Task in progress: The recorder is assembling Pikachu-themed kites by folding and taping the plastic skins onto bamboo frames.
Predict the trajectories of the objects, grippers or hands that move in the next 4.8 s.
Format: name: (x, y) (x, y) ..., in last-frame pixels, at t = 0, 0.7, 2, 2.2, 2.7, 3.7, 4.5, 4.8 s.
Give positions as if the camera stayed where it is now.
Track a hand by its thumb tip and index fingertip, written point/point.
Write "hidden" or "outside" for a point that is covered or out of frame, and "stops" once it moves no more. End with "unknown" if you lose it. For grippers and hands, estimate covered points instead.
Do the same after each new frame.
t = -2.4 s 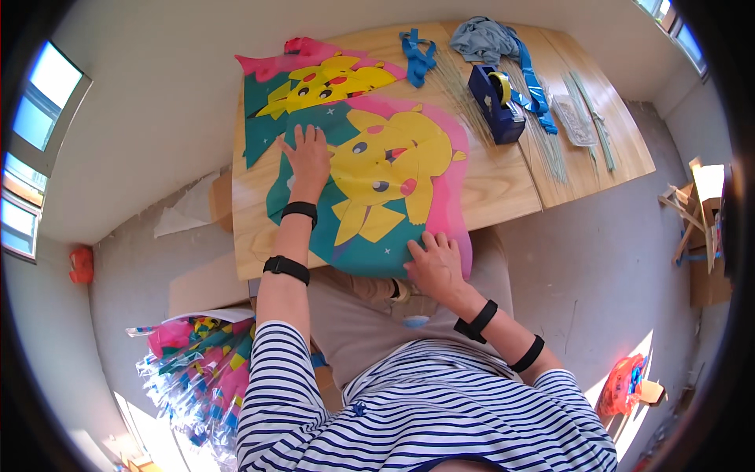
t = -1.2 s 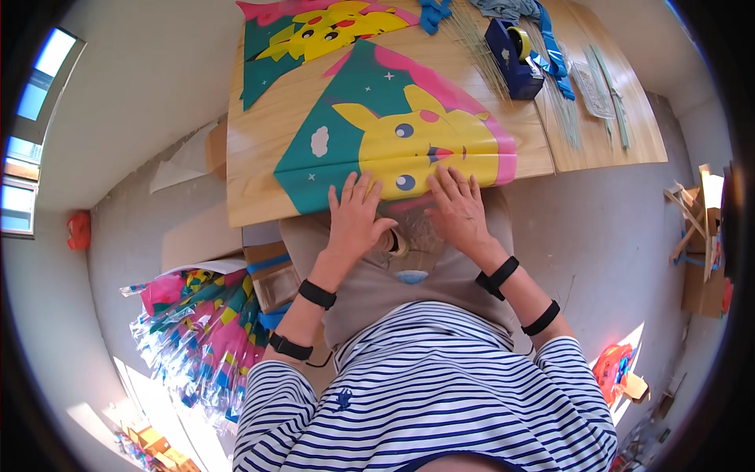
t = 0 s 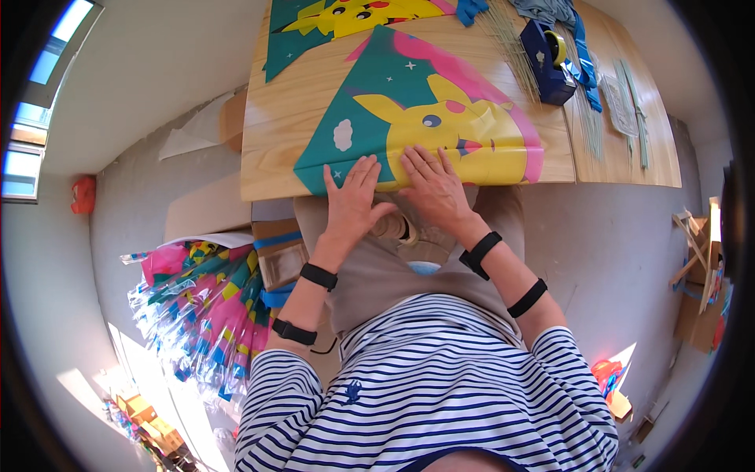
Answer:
left hand: (391, 207)/(376, 165) (383, 202)/(366, 161) (390, 206)/(372, 164) (387, 207)/(369, 166) (387, 208)/(370, 165) (330, 194)/(303, 169) (368, 210)/(346, 170) (369, 209)/(349, 169)
right hand: (405, 192)/(406, 157) (401, 189)/(403, 156) (414, 187)/(426, 156) (434, 181)/(449, 153) (514, 159)/(531, 146) (422, 190)/(427, 158) (545, 141)/(556, 141) (563, 131)/(564, 128)

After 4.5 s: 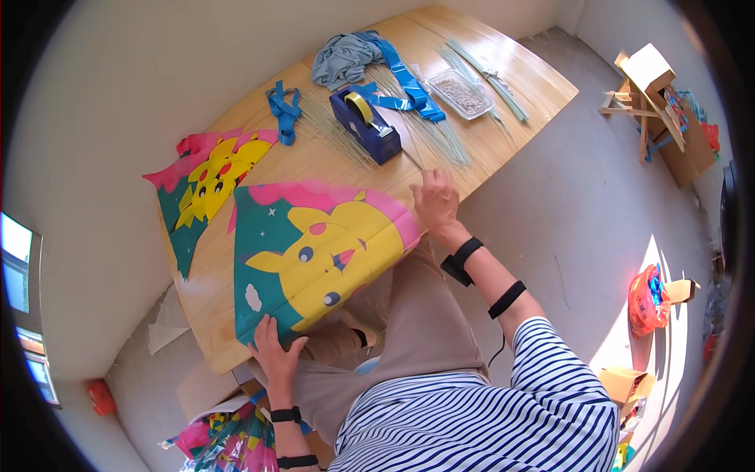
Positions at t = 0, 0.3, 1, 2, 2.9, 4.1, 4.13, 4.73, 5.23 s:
left hand: (305, 342)/(273, 321) (305, 341)/(274, 320) (304, 344)/(272, 320) (304, 347)/(273, 321) (295, 331)/(283, 317) (284, 306)/(280, 299) (286, 304)/(283, 298) (301, 291)/(299, 291) (295, 296)/(291, 298)
right hand: (411, 191)/(422, 181) (427, 162)/(429, 157) (455, 173)/(453, 172) (466, 159)/(462, 157) (380, 253)/(377, 253) (336, 263)/(333, 264) (336, 263)/(333, 264) (322, 273)/(320, 274) (350, 258)/(348, 258)

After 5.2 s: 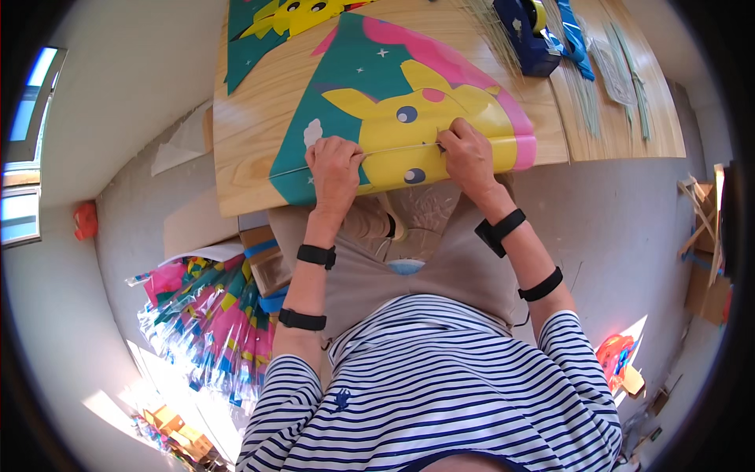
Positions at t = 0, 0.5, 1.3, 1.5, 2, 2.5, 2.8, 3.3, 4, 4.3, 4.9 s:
right hand: (448, 144)/(445, 143) (453, 165)/(451, 151) (443, 172)/(451, 142) (442, 171)/(451, 143) (442, 170)/(455, 143) (441, 170)/(453, 143) (444, 168)/(455, 143) stops

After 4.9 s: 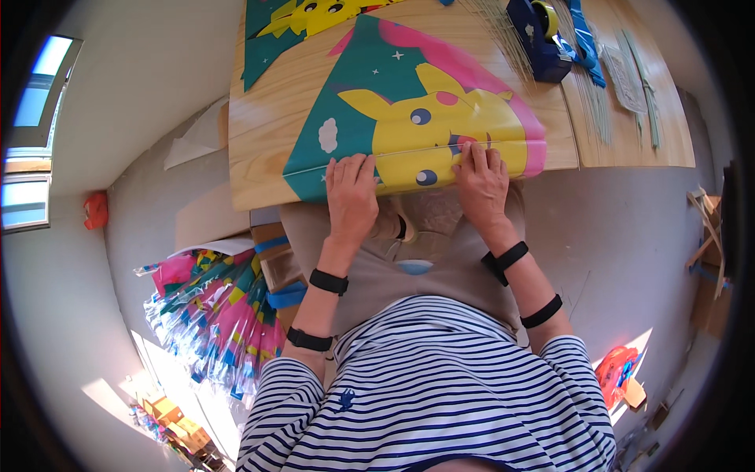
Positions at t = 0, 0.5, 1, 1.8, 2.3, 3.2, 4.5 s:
thin bamboo stick: (415, 149) (433, 146) (434, 148) (434, 146) (441, 146) (429, 149) (428, 150)
left hand: (376, 180)/(374, 158) (425, 188)/(426, 153) (423, 192)/(424, 154) (424, 180)/(430, 149) (436, 179)/(441, 147) unknown
right hand: (459, 170)/(470, 144) (454, 171)/(465, 145) (479, 160)/(485, 139) (448, 180)/(457, 146) (449, 183)/(460, 146) (456, 145)/(461, 113) (435, 185)/(441, 142)

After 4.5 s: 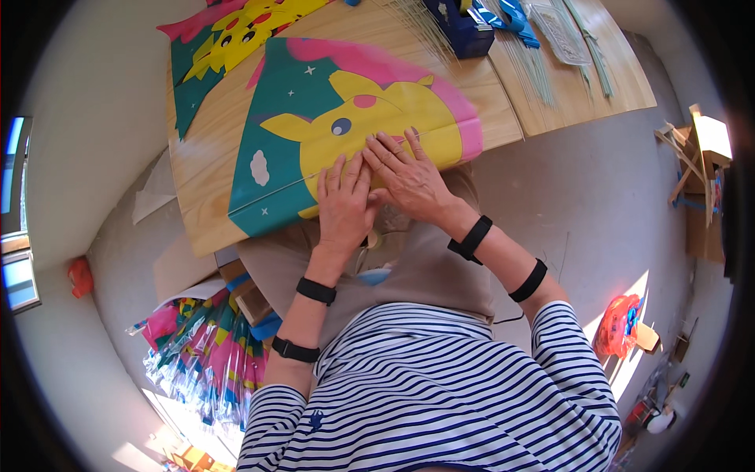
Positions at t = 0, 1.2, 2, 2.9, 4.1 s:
Pikachu kite skin: (348, 140) (339, 144) (333, 149) (340, 143) (349, 140)
thin bamboo stick: (359, 159) (344, 163) (341, 165) (345, 160) (356, 155)
left hand: (376, 199)/(368, 163) (375, 201)/(369, 163) (302, 225)/(278, 190) (310, 176)/(309, 176) (313, 184)/(313, 180)

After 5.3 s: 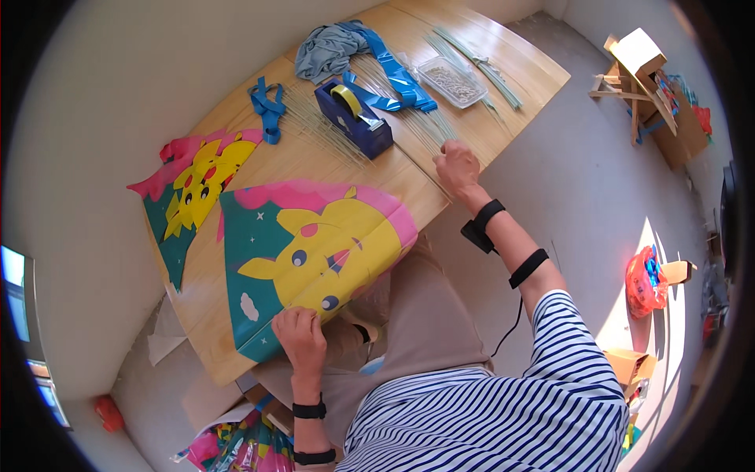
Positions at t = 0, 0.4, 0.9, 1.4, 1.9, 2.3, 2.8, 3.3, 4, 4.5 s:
thin bamboo stick: hidden hidden (428, 122) (473, 169) (320, 248) (279, 272) (314, 263) (304, 288) (308, 300) (383, 258)
strip of clear tape: hidden hidden hidden hidden hidden hidden hidden hidden (371, 116) (461, 194)
left hand: (316, 318)/(313, 315) (322, 320)/(318, 316) (323, 322)/(319, 319) (337, 322)/(333, 320) (372, 301)/(371, 285) (352, 295)/(356, 291) (323, 271)/(327, 267) (300, 287)/(301, 287) (303, 299)/(304, 298) (379, 254)/(380, 256)
right hand: (440, 161)/(443, 155) (442, 159)/(441, 158) (448, 143)/(446, 141) (518, 219)/(521, 221) (428, 299)/(431, 298) (396, 305)/(398, 302) (422, 314)/(423, 312) (410, 156)/(409, 149) (373, 115)/(380, 118) (535, 260)/(531, 262)

